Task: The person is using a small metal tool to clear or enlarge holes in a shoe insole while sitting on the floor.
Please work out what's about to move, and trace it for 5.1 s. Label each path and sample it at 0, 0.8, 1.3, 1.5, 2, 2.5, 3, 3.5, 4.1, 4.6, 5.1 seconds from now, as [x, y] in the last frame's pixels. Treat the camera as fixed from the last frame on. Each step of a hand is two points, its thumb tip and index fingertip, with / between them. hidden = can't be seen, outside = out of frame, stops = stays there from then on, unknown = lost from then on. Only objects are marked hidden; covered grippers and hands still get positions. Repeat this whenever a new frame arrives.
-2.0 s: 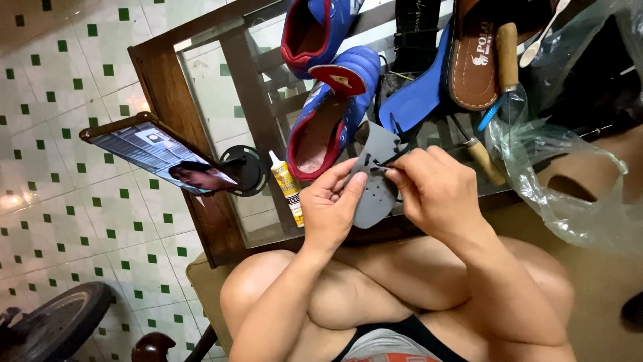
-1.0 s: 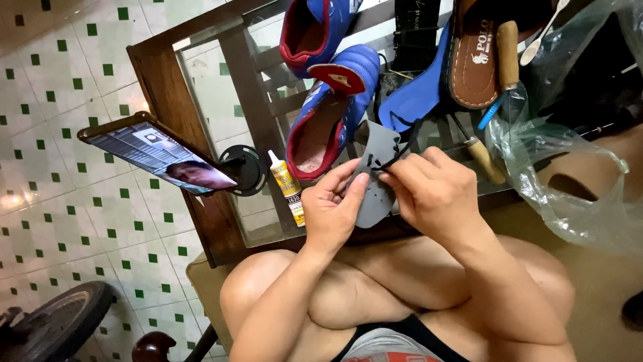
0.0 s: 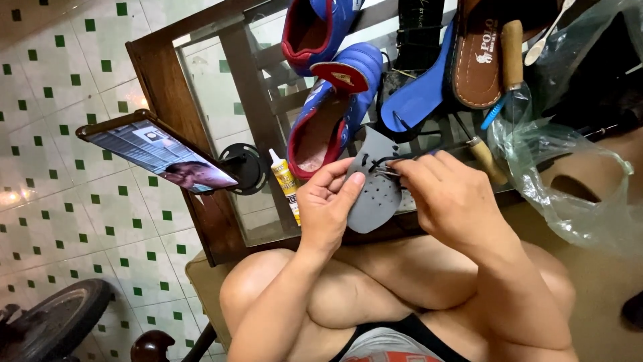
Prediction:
grey perforated insole with black lace: [375, 181] [375, 180] [374, 182] [372, 192] [379, 218] [390, 224] [389, 226] [388, 225] [380, 197] [370, 202] [374, 243]
metal tweezers: [391, 173] [384, 174] [386, 172] [391, 176] [389, 195] [393, 194] [392, 199] [387, 205] [416, 160] [417, 158] [390, 217]
left hand: [359, 175]/[355, 159] [363, 177]/[359, 160] [358, 179]/[356, 160] [335, 175]/[346, 150] [369, 196]/[368, 200] [370, 195]/[369, 210] [364, 189]/[370, 212] [366, 192]/[370, 213] [353, 181]/[356, 164] [363, 185]/[355, 168] [366, 215]/[356, 225]
right hand: [404, 171]/[397, 167] [393, 172]/[385, 173] [391, 173]/[386, 174] [402, 178]/[392, 179] [395, 196]/[387, 203] [398, 193]/[391, 202] [392, 200]/[387, 208] [390, 202]/[388, 208] [422, 170]/[405, 159] [432, 165]/[413, 170] [401, 213]/[390, 230]

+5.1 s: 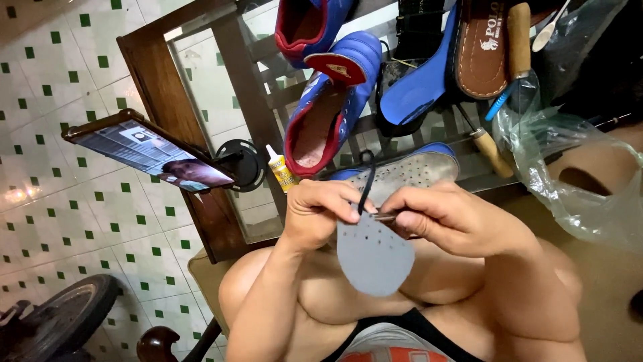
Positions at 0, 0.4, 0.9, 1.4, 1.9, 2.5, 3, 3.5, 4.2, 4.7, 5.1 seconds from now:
grey perforated insole with black lace: [373, 241] [376, 196] [386, 208] [387, 198] [368, 162] [366, 153] stops
metal tweezers: [389, 215] [436, 175] [464, 211] [493, 185] [440, 225] [407, 209] [403, 210] [404, 209] [404, 204] [401, 207] [406, 211]
left hand: [364, 212]/[354, 223] [352, 189]/[348, 164] [355, 191]/[359, 172] [360, 192]/[364, 169] [350, 181]/[352, 166] [342, 180]/[337, 159] [345, 182]/[339, 160] [347, 183]/[341, 158] stops
right hand: [401, 211]/[389, 228] [445, 180]/[450, 162] [480, 202]/[426, 182] [451, 189]/[421, 174] [404, 212]/[398, 199] [389, 201]/[379, 185] [385, 205]/[375, 184] [387, 199]/[373, 185] [394, 199]/[376, 183] [384, 198]/[371, 184] [391, 203]/[375, 187]

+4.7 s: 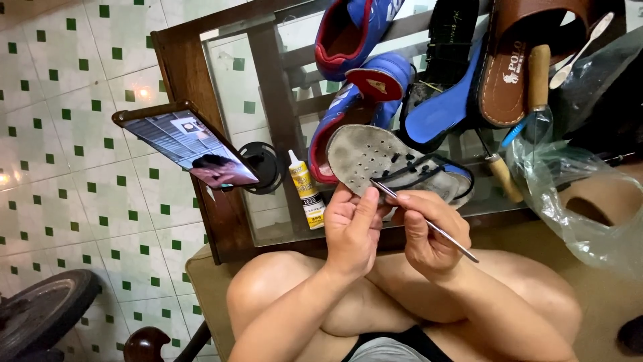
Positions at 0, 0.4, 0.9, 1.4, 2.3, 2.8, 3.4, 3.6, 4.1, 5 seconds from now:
grey perforated insole with black lace: [391, 169] [390, 170] [391, 170] [391, 169] [383, 183] [390, 170] [387, 168] stops
metal tweezers: [425, 220] [430, 224] [428, 223] [431, 222] [439, 201] [446, 203] [441, 210] [443, 211] [438, 213] [438, 216]
left hand: [370, 194]/[367, 171] [369, 196]/[366, 173] [371, 196]/[367, 174] [370, 197]/[366, 174] [368, 193]/[369, 176] [386, 189]/[381, 176] [381, 192]/[378, 183] [381, 190]/[377, 183] [385, 191]/[381, 185] [384, 184]/[382, 193]
right hand: [410, 211]/[396, 197] [416, 215]/[400, 200] [413, 215]/[397, 202] [420, 215]/[404, 202] [420, 193]/[404, 193] [430, 195]/[410, 191] [429, 210]/[409, 193] [432, 210]/[412, 197] [425, 210]/[406, 200] [429, 214]/[411, 201]

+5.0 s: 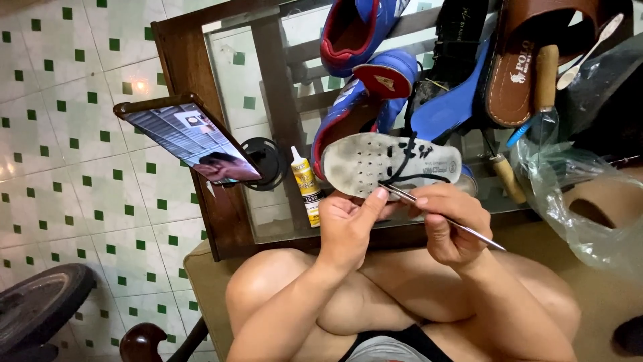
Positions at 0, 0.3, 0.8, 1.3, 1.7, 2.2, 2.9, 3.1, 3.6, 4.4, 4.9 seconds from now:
left hand: [388, 183]/[385, 192] [389, 183]/[384, 191] [389, 185]/[387, 187] [388, 193]/[386, 194] [389, 178]/[385, 208] [390, 186]/[389, 208] [385, 193]/[387, 200] [389, 188]/[388, 204] [386, 189]/[386, 198] [387, 186]/[390, 190] [390, 192]/[391, 196]

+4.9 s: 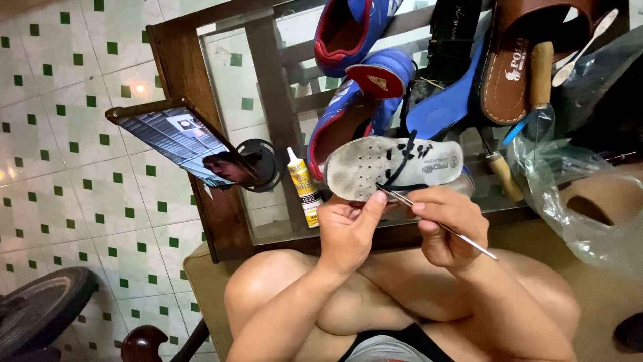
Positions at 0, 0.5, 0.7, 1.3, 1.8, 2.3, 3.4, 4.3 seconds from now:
metal tweezers: [439, 223] [443, 223] [440, 224] [445, 224] [452, 225] [445, 230] [441, 227] [434, 229]
left hand: [386, 193]/[387, 196] [388, 194]/[389, 198] [388, 196]/[387, 184] [387, 197]/[387, 184] [381, 193]/[382, 179] [381, 198]/[374, 181] [381, 196]/[376, 179] [376, 198]/[374, 184]
right hand: [425, 225]/[411, 208] [431, 225]/[416, 209] [427, 225]/[414, 210] [437, 230]/[420, 211] [444, 234]/[428, 215] [433, 237]/[423, 217] [436, 230]/[425, 214] [421, 232]/[411, 217]

